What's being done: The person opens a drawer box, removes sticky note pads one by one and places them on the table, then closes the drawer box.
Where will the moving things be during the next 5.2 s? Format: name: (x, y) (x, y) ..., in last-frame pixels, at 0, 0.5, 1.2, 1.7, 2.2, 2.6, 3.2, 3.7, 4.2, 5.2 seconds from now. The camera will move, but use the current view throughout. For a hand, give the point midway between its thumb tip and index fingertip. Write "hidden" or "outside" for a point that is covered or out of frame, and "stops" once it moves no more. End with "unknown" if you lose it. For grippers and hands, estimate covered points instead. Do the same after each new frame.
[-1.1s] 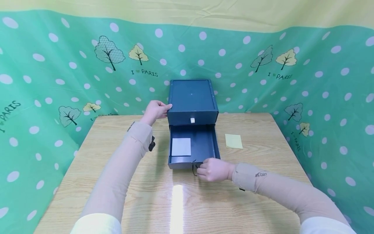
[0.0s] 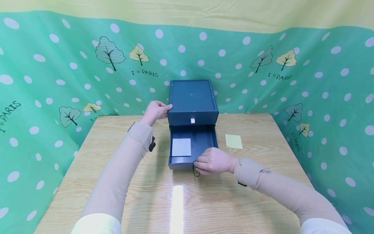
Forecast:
right hand: (193, 167) (196, 154) (195, 147) (186, 146) (182, 140) (182, 142) (185, 146) stops

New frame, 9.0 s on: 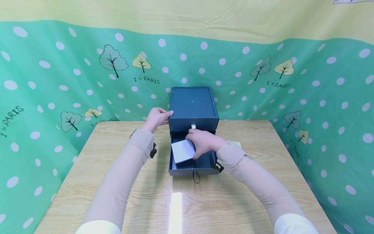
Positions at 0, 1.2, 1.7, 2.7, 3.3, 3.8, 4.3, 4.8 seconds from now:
light blue sticky note pad: (183, 151) (197, 148) (206, 146) (220, 144) (225, 144) (227, 143) (231, 149) (235, 159)
right hand: (187, 149) (202, 146) (210, 145) (226, 144) (230, 146) (232, 146) (236, 151) (241, 159)

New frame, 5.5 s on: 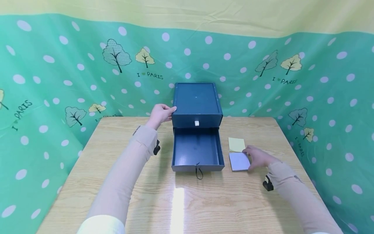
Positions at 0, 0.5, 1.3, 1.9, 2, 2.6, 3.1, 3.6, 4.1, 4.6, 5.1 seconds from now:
right hand: (245, 163) (244, 164) (244, 165) (243, 165) (243, 165) (243, 165) (243, 165) (243, 165) (242, 161) (241, 154) (234, 145)

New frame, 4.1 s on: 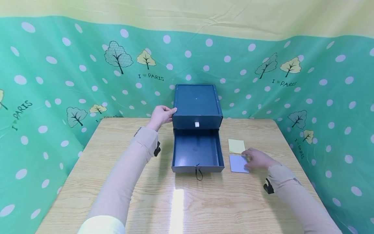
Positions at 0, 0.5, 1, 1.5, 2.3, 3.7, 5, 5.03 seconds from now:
right hand: (242, 162) (241, 155) (234, 146) (224, 144) (213, 153) (198, 181) (199, 178) (199, 177)

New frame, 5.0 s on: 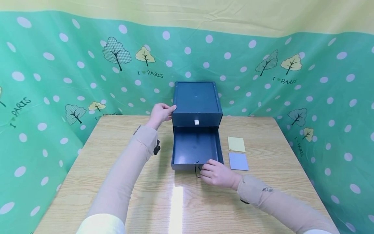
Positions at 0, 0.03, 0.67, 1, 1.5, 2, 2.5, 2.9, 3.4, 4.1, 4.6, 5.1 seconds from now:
dark blue drawer with black pull loop: (198, 150) (198, 149) (198, 147) (198, 146) (197, 143) (198, 141) (197, 140) (196, 138) (196, 137) stops
right hand: (199, 176) (199, 175) (200, 171) (200, 170) (200, 166) (200, 163) (199, 161) (199, 159) (198, 158) (198, 154) (197, 153) (197, 151)

